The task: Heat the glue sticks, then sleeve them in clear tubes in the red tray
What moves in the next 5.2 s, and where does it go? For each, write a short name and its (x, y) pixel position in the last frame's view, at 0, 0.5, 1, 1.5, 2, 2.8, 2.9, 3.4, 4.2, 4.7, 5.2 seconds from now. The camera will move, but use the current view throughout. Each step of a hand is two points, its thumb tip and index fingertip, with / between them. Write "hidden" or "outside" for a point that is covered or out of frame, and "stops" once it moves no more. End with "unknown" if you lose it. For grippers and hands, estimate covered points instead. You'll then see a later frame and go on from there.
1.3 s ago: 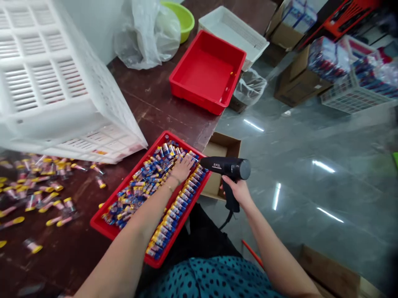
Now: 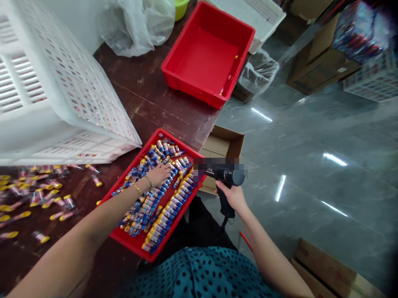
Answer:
black heat gun: (224, 175) (211, 175) (202, 183) (200, 173) (171, 216) (193, 207) (192, 209) (178, 217) (165, 215) (203, 193) (213, 170)
pile of blue and yellow glue sticks: (158, 195) (154, 193) (154, 195) (152, 194) (152, 194) (149, 197) (149, 198) (151, 198) (151, 198) (151, 200) (150, 195)
left hand: (168, 179)/(170, 179) (157, 206)/(166, 195) (151, 178)/(155, 167) (135, 242)/(138, 233) (156, 222)/(147, 209) unknown
right hand: (217, 181)/(217, 186) (204, 185)/(207, 188) (195, 195)/(199, 198) (193, 185)/(197, 185) (166, 232)/(173, 230) (185, 222)/(193, 218) (184, 224)/(192, 222) (171, 233)/(179, 229) (161, 231)/(168, 228) (197, 206)/(201, 206) (206, 182)/(209, 185)

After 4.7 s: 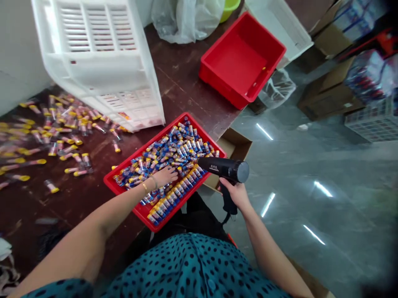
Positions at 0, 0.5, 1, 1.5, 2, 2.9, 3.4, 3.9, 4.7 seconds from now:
black heat gun: (227, 170) (238, 153) (229, 150) (229, 145) (244, 147) (214, 176) (231, 189) (235, 189) (248, 177)
pile of blue and yellow glue sticks: (169, 172) (171, 167) (174, 164) (175, 163) (174, 163) (170, 169) (172, 171) (170, 172) (163, 179)
left hand: (169, 184)/(176, 185) (187, 164)/(192, 161) (157, 170)/(161, 166) (164, 154)/(165, 150) (179, 162)/(185, 158) (171, 181)/(173, 170) (175, 186)/(175, 175) (115, 221)/(111, 209) (160, 205)/(163, 197)
right hand: (220, 179)/(221, 183) (232, 161)/(230, 166) (225, 159)/(224, 164) (229, 149)/(227, 154) (238, 153)/(236, 161) (212, 182)/(213, 186) (228, 196)/(228, 198) (227, 197)/(228, 201) (237, 185)/(238, 189)

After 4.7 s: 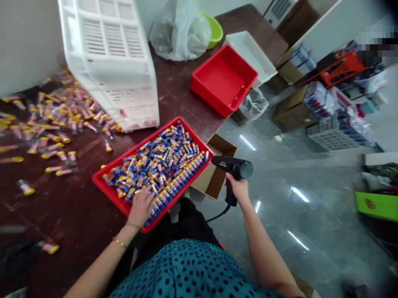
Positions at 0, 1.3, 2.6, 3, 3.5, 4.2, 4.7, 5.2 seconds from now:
black heat gun: (234, 167) (220, 157) (235, 163) (219, 174) (205, 179) (199, 190) (184, 184) (187, 161)
pile of blue and yellow glue sticks: (157, 172) (174, 159) (169, 164) (169, 166) (163, 169) (155, 172) (153, 172) (151, 175)
left hand: (152, 201)/(156, 193) (166, 191)/(162, 179) (188, 168)/(191, 157) (169, 170)/(174, 162) (156, 215)/(166, 205) (149, 179)/(155, 170) (109, 223)/(108, 213) (138, 204)/(144, 194)
right hand: (225, 174)/(226, 179) (220, 164)/(219, 169) (233, 169)/(232, 173) (218, 181)/(219, 185) (204, 188)/(207, 191) (192, 201)/(197, 203) (179, 196)/(184, 200) (181, 171)/(182, 167)

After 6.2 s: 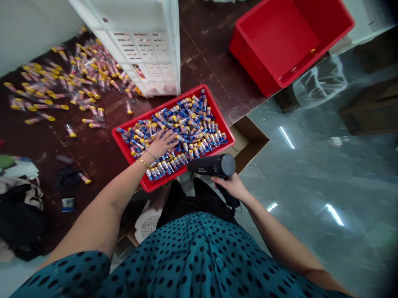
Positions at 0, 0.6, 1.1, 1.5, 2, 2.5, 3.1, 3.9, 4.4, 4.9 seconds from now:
black heat gun: (215, 166) (193, 163) (193, 164) (207, 159) (249, 149) (227, 155) (264, 147) (257, 144) (219, 158) (188, 128)
pile of blue and yellow glue sticks: (175, 137) (174, 135) (171, 137) (172, 135) (174, 133) (179, 134) (176, 129) (173, 136) (171, 140) (166, 143)
left hand: (167, 147)/(177, 145) (140, 183)/(143, 178) (154, 175)/(152, 166) (112, 175)/(110, 165) (207, 153)/(211, 151) (164, 172)/(172, 168) (214, 138)/(220, 135) (156, 176)/(152, 166) (179, 169)/(178, 167) (109, 208)/(113, 206)
right hand: (213, 176)/(214, 177) (191, 176)/(194, 176) (192, 175)/(195, 178) (203, 171)/(205, 174) (242, 156)/(242, 161) (223, 165)/(223, 168) (254, 153)/(252, 159) (250, 152)/(249, 158) (215, 168)/(217, 172) (180, 143)/(185, 142)

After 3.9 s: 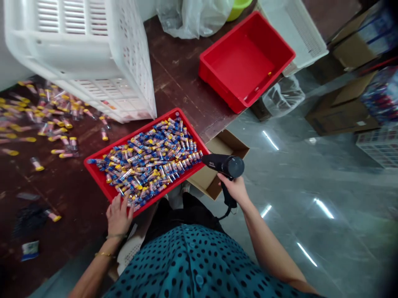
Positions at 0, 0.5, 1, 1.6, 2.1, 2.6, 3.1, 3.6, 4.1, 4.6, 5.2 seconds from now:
black heat gun: (225, 166) (190, 184) (154, 161) (87, 164) (181, 136) (98, 175) (121, 203) (194, 144) (209, 137) (220, 166) (38, 260)
pile of blue and yellow glue sticks: (149, 161) (147, 166) (140, 171) stops
left hand: (133, 205)/(129, 194) (158, 193)/(158, 191) (79, 250)/(85, 246) (90, 236)/(96, 231) (94, 233)/(100, 231) (94, 243)/(99, 239) (107, 243)/(111, 239) (114, 235)/(118, 233) (119, 237)/(123, 234) (145, 227)/(148, 221) (66, 254)/(73, 241)
right hand: (219, 174)/(220, 179) (185, 196)/(191, 197) (146, 176)/(155, 173) (84, 177)/(101, 176) (176, 145)/(182, 150) (94, 190)/(106, 184) (123, 218)/(128, 209) (189, 152)/(192, 156) (202, 150)/(206, 153) (213, 175)/(215, 179) (67, 272)/(44, 250)

